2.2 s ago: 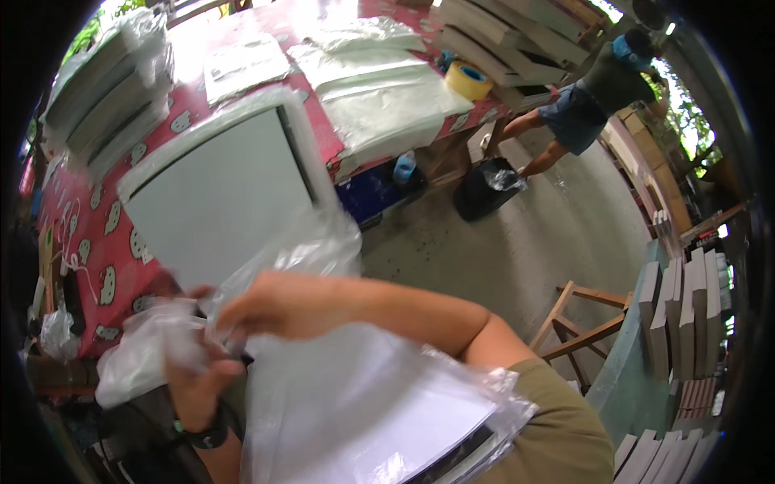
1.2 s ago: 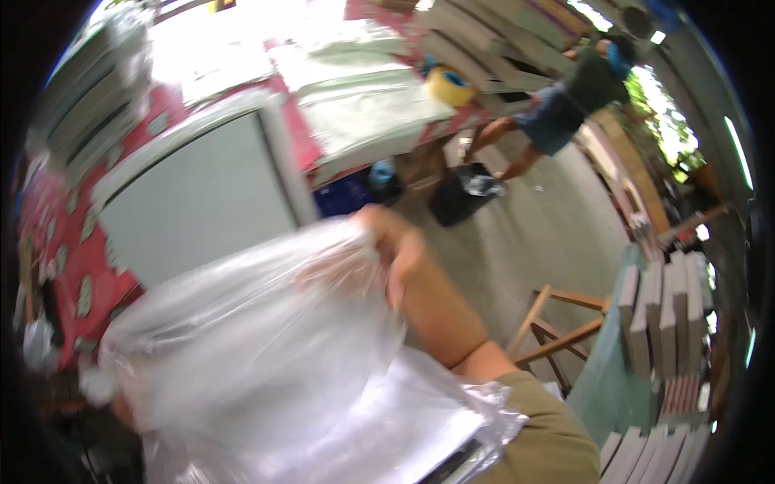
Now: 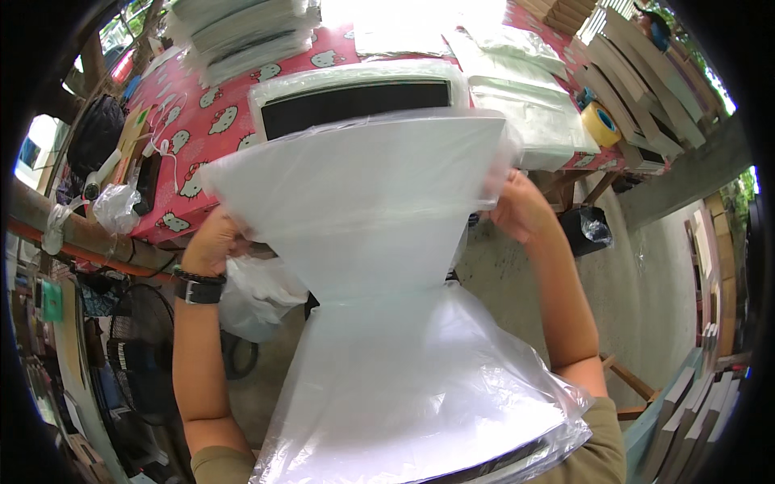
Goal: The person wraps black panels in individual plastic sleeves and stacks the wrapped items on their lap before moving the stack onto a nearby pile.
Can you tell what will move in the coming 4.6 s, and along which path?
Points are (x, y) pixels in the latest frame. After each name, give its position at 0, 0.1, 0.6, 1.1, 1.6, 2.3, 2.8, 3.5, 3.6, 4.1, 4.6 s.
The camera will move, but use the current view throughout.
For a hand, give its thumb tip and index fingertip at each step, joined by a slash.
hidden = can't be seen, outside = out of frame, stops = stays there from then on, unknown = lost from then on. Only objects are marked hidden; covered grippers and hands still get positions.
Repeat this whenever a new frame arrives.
black and white panel: (369, 200) (364, 190) (397, 376) (398, 387) stops
bunch of clear plastic sleeves: (257, 290) (270, 292) (286, 288) (222, 231) (318, 244) (339, 250) (321, 267) (316, 263) (306, 270) (235, 247) (309, 291)
clear plastic sleeve: (363, 169) (360, 178) (398, 382) (398, 392) stops
clear plastic sleeve: hidden hidden hidden hidden hidden hidden hidden (370, 245) (408, 225) (417, 208) (435, 304)
left hand: (249, 216)/(260, 211) (264, 234)/(272, 228) (312, 296)/(304, 286) (211, 205)/(211, 191) (317, 202)/(347, 184) (353, 250)/(357, 226) (351, 242)/(357, 234) (316, 229)/(329, 225) (272, 222)/(282, 216) (381, 290)/(371, 263) (287, 337)/(308, 314)
right hand: (488, 174)/(474, 165) (481, 204)/(472, 200) (452, 267)/(455, 261) (422, 369)/(379, 354) (365, 242)/(365, 225) (381, 228)/(379, 225) (376, 233)/(378, 237) (401, 241)/(389, 241) (493, 188)/(481, 189) (356, 265)/(355, 255) (493, 308)/(463, 295)

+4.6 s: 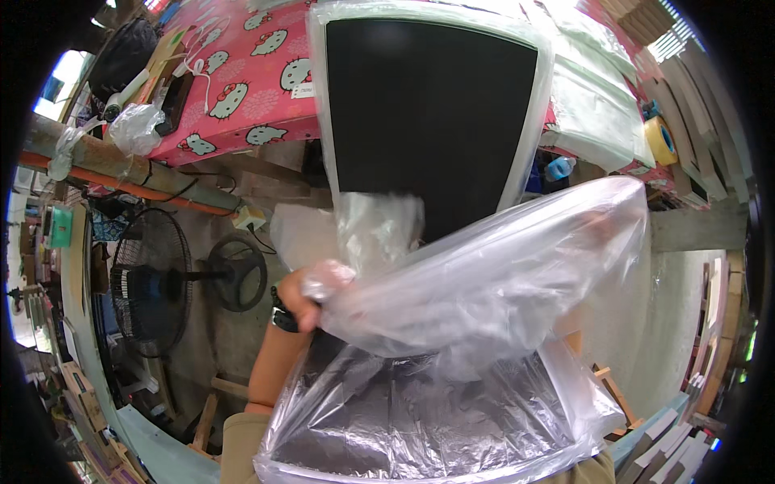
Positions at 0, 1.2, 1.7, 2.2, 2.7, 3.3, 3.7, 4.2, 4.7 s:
black and white panel: (424, 127) (436, 150) (440, 174) (427, 159) (413, 330) (419, 363) (414, 365) stops
bunch of clear plastic sleeves: (345, 236) (308, 166) (265, 199) (314, 250) (319, 236) (333, 237) (321, 233) (268, 216) (361, 195)
clear plastic sleeve: (490, 278) (441, 118) (443, 182) (427, 165) (413, 336) (415, 368) (413, 371) (417, 376) (417, 376)
left hand: (312, 283)/(340, 261) (293, 86)/(297, 28) (245, 96)/(266, 91) (317, 218)/(321, 213) (336, 255)/(334, 238) (346, 250)/(342, 250) (339, 229)/(337, 232) (239, 185)/(232, 185) (360, 118)/(399, 111)
right hand: (551, 297)/(525, 276) (570, 92)/(570, 70) (618, 135)/(595, 121) (519, 229)/(513, 224) (487, 234)/(493, 230) (477, 358)/(437, 339) (437, 282)/(424, 264) (517, 383)/(451, 380) (423, 195)/(420, 182)

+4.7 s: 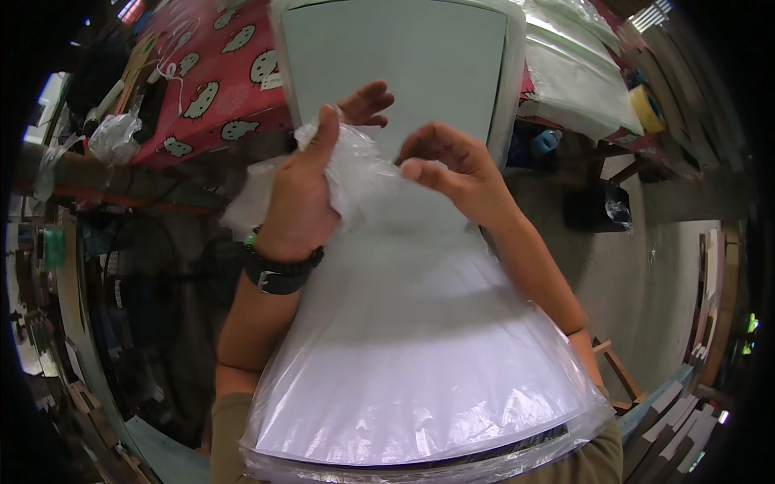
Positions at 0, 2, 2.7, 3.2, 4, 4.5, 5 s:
black and white panel: (397, 103) (397, 103) (397, 103) (397, 103) (397, 103) (402, 110) (408, 123)
bunch of clear plastic sleeves: (333, 175) (294, 182) (286, 210) (259, 201) (273, 186) (288, 152) (240, 160)
clear plastic sleeve: hidden (405, 225) (418, 251) (397, 235) (473, 199) (411, 58) (425, 26)
left hand: (326, 94)/(370, 86) (381, 227)/(397, 209) (323, 253)/(348, 263) (276, 242)/(305, 215) (276, 249)/(316, 213) (293, 62)/(287, 31) (210, 68)/(226, 66)
right hand: (401, 172)/(399, 159) (422, 175)/(435, 174) (466, 200)/(474, 194) (493, 225)/(503, 215) (528, 309)/(487, 291) (540, 58)/(526, 34) (592, 73)/(567, 58)

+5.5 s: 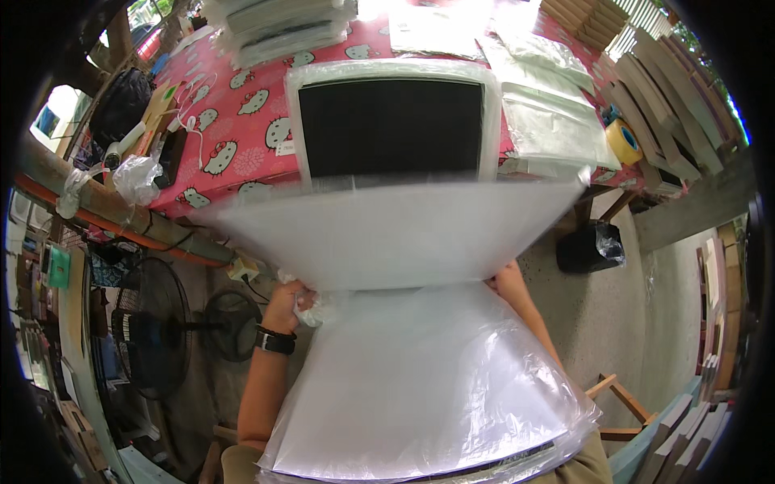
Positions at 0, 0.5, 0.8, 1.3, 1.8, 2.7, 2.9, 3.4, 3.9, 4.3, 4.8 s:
black and white panel: (394, 232) (404, 378) (403, 386) (398, 387) (404, 390) (419, 381) stops
bunch of clear plastic sleeves: (309, 305) (316, 270) (310, 278) (312, 276) (315, 275) (352, 245) (381, 252) (370, 253) (361, 259) (310, 252) (245, 219)
clear plastic sleeve: (394, 230) (403, 384) (402, 391) (397, 393) (404, 396) (421, 380) stops
clear plastic sleeve: hidden hidden hidden hidden hidden hidden hidden hidden (404, 242) (415, 258) (472, 186)
left hand: (305, 277)/(310, 274) (326, 283)/(318, 271) (320, 280)/(314, 271) (324, 278)/(319, 272) (321, 280)/(317, 275) (359, 202)/(380, 174) (382, 208)/(399, 196) (394, 232)/(399, 223) (368, 234)/(384, 235) (319, 235)/(323, 224) (355, 251)/(336, 221)
right hand: (484, 259)/(480, 256) (475, 273)/(473, 279) (466, 284)/(463, 286) (455, 289)/(452, 290) (465, 267)/(467, 266) (418, 238)/(415, 236) (394, 248)/(397, 231) (412, 229)/(414, 239) (425, 217)/(427, 223) (515, 214)/(496, 219) (405, 224)/(389, 215)

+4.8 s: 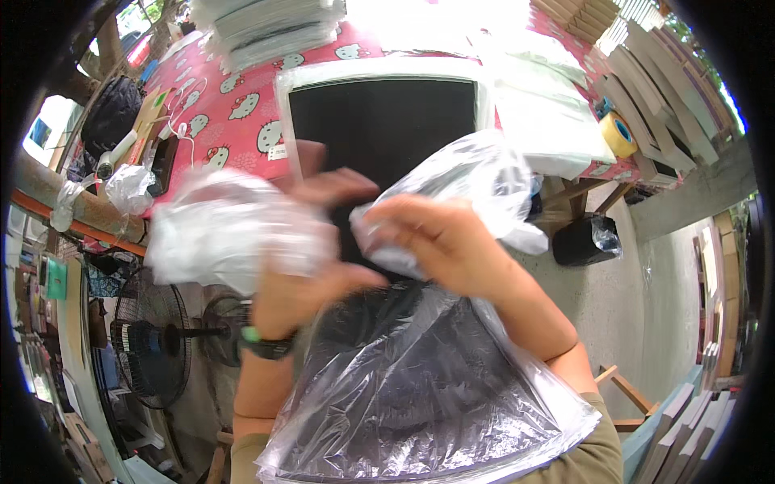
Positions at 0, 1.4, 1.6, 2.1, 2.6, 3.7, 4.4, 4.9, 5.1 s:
black and white panel: (385, 139) (392, 183) (392, 194) (383, 198) (404, 359) (412, 375) stops
bunch of clear plastic sleeves: (236, 230) (270, 175) (247, 170) (278, 286) (312, 280) (333, 212) (346, 223) (344, 222) (352, 235)
clear plastic sleeve: (460, 188) (396, 130) (402, 142) (382, 196) (404, 365) (412, 382) stops
left hand: (347, 256)/(327, 228) (279, 147)/(273, 118) (253, 140)/(249, 116) (280, 251)/(279, 253) (326, 283)/(312, 274) (349, 179)/(387, 166) (374, 206)/(377, 206) (365, 205)/(376, 201) (355, 222)/(371, 211)
right hand: (394, 229)/(378, 221) (486, 122)/(481, 92) (522, 125)/(518, 125) (497, 221)/(489, 213) (460, 264)/(463, 257) (388, 212)/(386, 206) (398, 210)/(402, 223) (410, 204)/(414, 215) (417, 190)/(417, 200)

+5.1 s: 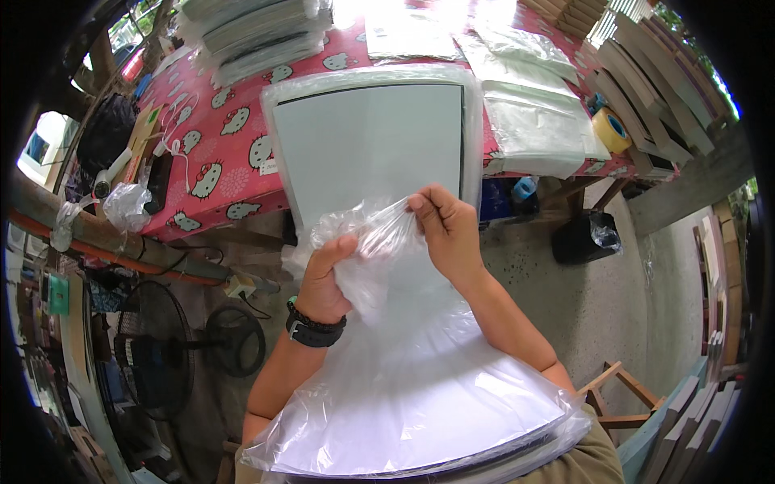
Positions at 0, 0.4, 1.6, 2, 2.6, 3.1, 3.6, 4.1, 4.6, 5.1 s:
black and white panel: (375, 169) (375, 169) (375, 169) (376, 193) (388, 234) (406, 344) (402, 383) (402, 388) (408, 386) (408, 386)
bunch of clear plastic sleeves: (345, 248) (297, 243) (195, 251) (278, 233) (248, 258) (296, 276) (254, 265) (291, 218) (320, 230) (337, 243)
clear plastic sleeve: (390, 227) (407, 259) (324, 283) (368, 150) (399, 198) (406, 350) (402, 388) (403, 393) (408, 391) (408, 391)
left hand: (348, 235)/(364, 222) (309, 263)/(320, 241) (198, 258)/(220, 241) (273, 136)/(265, 114) (245, 202)/(257, 195) (313, 295)/(302, 286) (233, 242)/(220, 237) (319, 204)/(347, 176) (366, 228)/(367, 222) (349, 235)/(371, 230)
right hand: (410, 200)/(410, 210) (522, 182)/(501, 174) (491, 321)/(452, 315) (471, 117)/(466, 97) (515, 170)/(493, 157) (461, 272)/(459, 269) (479, 270)/(467, 265) (398, 279)/(395, 279) (397, 227)/(395, 230) (405, 219)/(406, 231)

